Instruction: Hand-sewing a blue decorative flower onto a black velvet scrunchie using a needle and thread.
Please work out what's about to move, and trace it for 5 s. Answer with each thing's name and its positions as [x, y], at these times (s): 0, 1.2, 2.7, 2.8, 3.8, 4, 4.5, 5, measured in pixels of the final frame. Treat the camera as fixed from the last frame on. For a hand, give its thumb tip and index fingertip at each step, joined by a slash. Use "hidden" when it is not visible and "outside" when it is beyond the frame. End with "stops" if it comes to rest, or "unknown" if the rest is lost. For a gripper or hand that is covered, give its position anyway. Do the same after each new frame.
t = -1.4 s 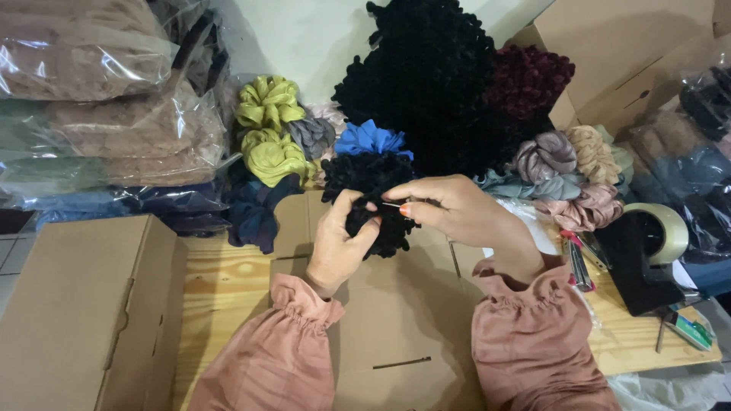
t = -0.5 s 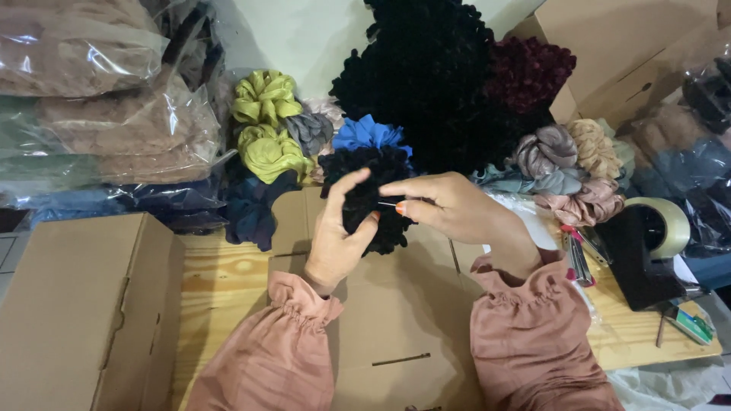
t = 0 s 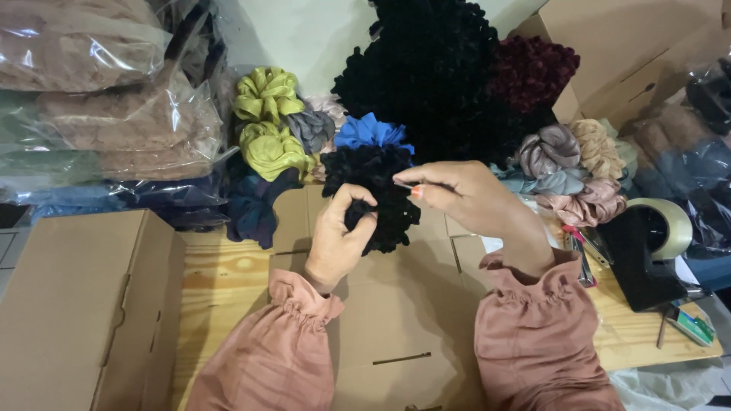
small metal needle tool: [404, 186] [398, 188] [397, 198] [403, 193] [403, 190] [407, 186] [401, 195] [394, 199]
left hand: [372, 213]/[372, 201] [364, 206]/[371, 179] [367, 209]/[370, 203] [369, 203]/[365, 206] [376, 218]/[379, 204] [375, 216]/[376, 204] [374, 218]/[377, 207] [381, 212]/[369, 211]
right hand: [420, 187]/[393, 174] [415, 191]/[387, 175] [413, 198]/[386, 190] [421, 193]/[392, 182] [425, 195]/[396, 184] [432, 194]/[401, 174] [421, 197]/[390, 185] [413, 196]/[387, 197]

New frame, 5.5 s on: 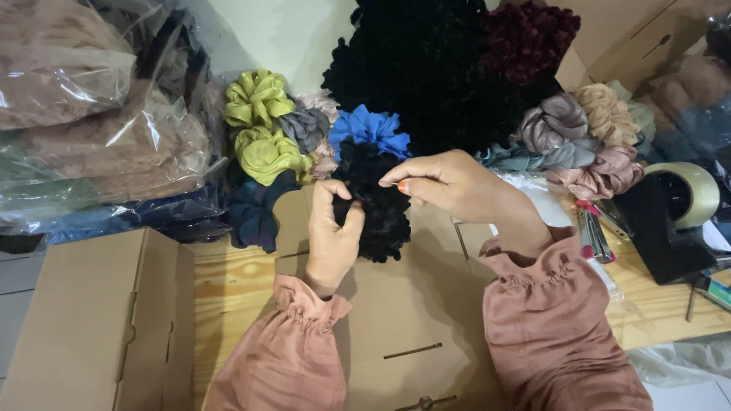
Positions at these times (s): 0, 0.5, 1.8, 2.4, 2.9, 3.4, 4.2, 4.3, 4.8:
small metal needle tool: [392, 183] [391, 185] [390, 200] [382, 205] [388, 186] [382, 197] [395, 189] [401, 182] [367, 196]
left hand: [354, 203]/[346, 196] [354, 206]/[364, 201] [355, 206]/[332, 180] [359, 196]/[336, 167] [356, 204]/[325, 181] [368, 208]/[345, 184] [347, 189]/[350, 196] [365, 195]/[352, 190] [364, 202]/[335, 192]
right hand: [407, 186]/[379, 182] [409, 187]/[380, 181] [403, 198]/[372, 188] [400, 204]/[369, 190] [405, 186]/[374, 175] [399, 194]/[367, 185] [412, 189]/[381, 179] [417, 185]/[386, 171] [381, 195]/[356, 187]

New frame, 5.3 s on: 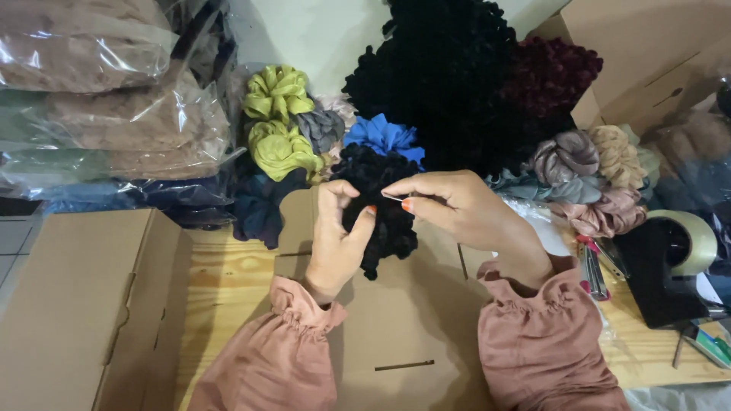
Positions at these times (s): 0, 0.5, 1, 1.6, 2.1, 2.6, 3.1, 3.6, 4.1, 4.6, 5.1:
black velvet scrunchie: [377, 210] [377, 208] [375, 209] [379, 209] [380, 212] [384, 216] [381, 213] [382, 212] [387, 215] [387, 226] [385, 214]
small metal needle tool: [393, 198] [393, 202] [399, 197] [403, 187] [401, 197] [390, 201] [397, 198] [413, 194] [408, 204] [398, 207] [407, 195]
left hand: [364, 208]/[349, 197] [353, 202]/[343, 194] [353, 207]/[343, 192] [360, 209]/[367, 188] [374, 205]/[354, 211] [381, 215]/[365, 212] [364, 206]/[351, 167] [364, 218]/[363, 201] [359, 199]/[371, 216] [399, 223]/[378, 220] [369, 210]/[368, 202]
right hand: [408, 198]/[382, 188] [410, 201]/[385, 194] [417, 194]/[390, 188] [425, 187]/[396, 183] [420, 199]/[393, 194] [403, 199]/[379, 193] [410, 197]/[387, 191] [430, 195]/[402, 190] [432, 203]/[399, 201] [413, 204]/[389, 202] [428, 198]/[401, 196]

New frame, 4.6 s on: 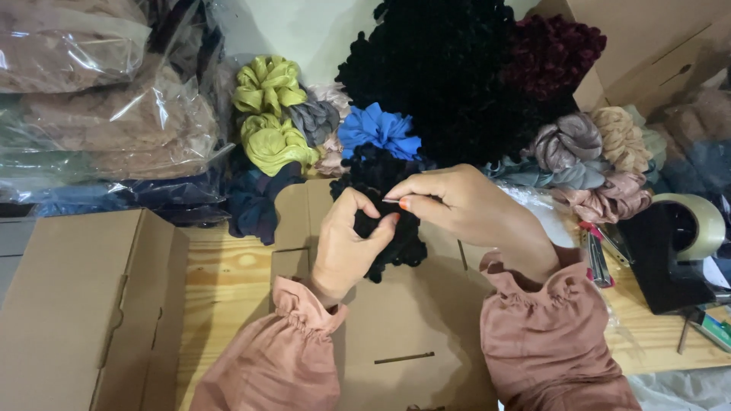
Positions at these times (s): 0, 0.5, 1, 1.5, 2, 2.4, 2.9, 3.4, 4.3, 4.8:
black velvet scrunchie: [383, 219] [380, 207] [380, 205] [380, 207] [378, 205] [374, 207] [378, 207] [378, 210] stops
small metal needle tool: [392, 200] [400, 188] [392, 191] [394, 195] [405, 181] [399, 186] [397, 187] [395, 187] stops
left hand: [394, 216]/[373, 213] [363, 203]/[361, 195] [391, 213]/[366, 181] [351, 198]/[348, 197] [352, 201]/[364, 192] [369, 199]/[349, 206] [361, 203]/[352, 175] [364, 204]/[360, 195] [364, 211]/[373, 194] [381, 208]/[367, 208]
right hand: [407, 196]/[382, 195] [422, 190]/[394, 189] [417, 188]/[384, 184] [416, 189]/[385, 188] [427, 184]/[396, 182] [425, 187]/[391, 184] [420, 185]/[389, 184] [411, 190]/[383, 180] [413, 189]/[387, 182] [409, 189]/[383, 188]

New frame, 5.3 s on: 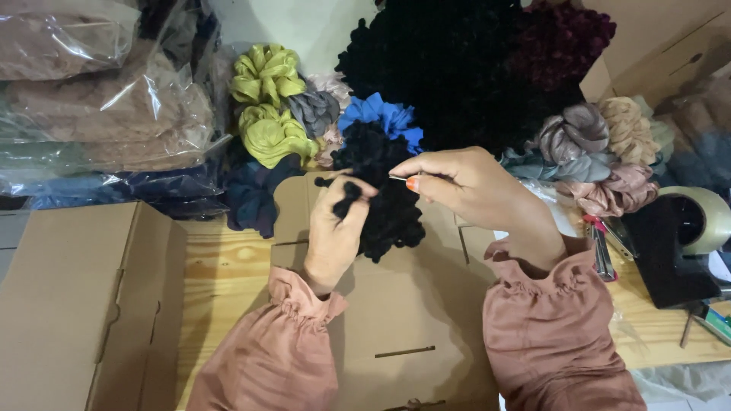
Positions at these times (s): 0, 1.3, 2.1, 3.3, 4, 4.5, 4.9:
small metal needle tool: [399, 177] [393, 190] [394, 185] [386, 186] [394, 181] stops
left hand: [363, 197]/[374, 193] [364, 186]/[358, 171] [366, 187]/[347, 162] [382, 205]/[364, 177] [372, 189]/[355, 193] [354, 188]/[339, 187] [357, 192]/[337, 179]
right hand: [420, 178]/[391, 173] [409, 188]/[382, 181] [407, 192]/[384, 182] [406, 184]/[377, 180] [410, 179]/[382, 172] [409, 182]/[382, 180] [409, 180]/[382, 172]

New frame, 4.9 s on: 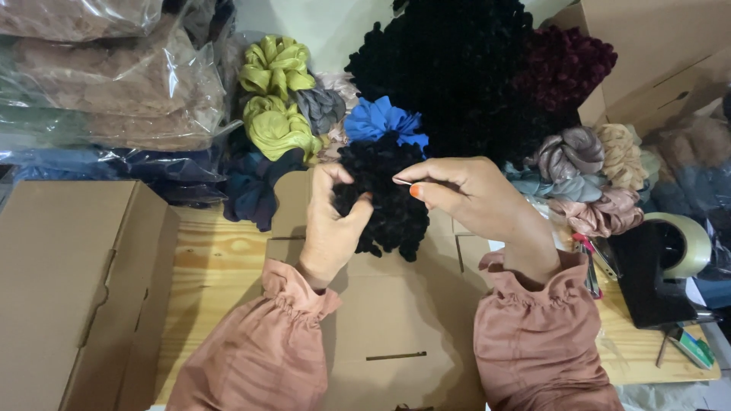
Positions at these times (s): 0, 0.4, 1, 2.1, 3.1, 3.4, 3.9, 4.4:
small metal needle tool: [403, 183] [405, 182] [397, 185] [393, 192] [403, 183] [405, 178] [415, 170] [388, 185]
left hand: [363, 192]/[344, 177] [366, 193]/[357, 150] [354, 181]/[347, 171] [372, 193]/[351, 169] [390, 202]/[377, 204] [397, 209]/[382, 207] [357, 192]/[353, 171] [400, 214]/[370, 176]
right hand: [419, 183]/[392, 173] [421, 182]/[393, 174] [407, 190]/[385, 176] [410, 193]/[386, 185] [419, 181]/[392, 176] [419, 175]/[395, 171] [428, 174]/[406, 163] [404, 189]/[379, 176]

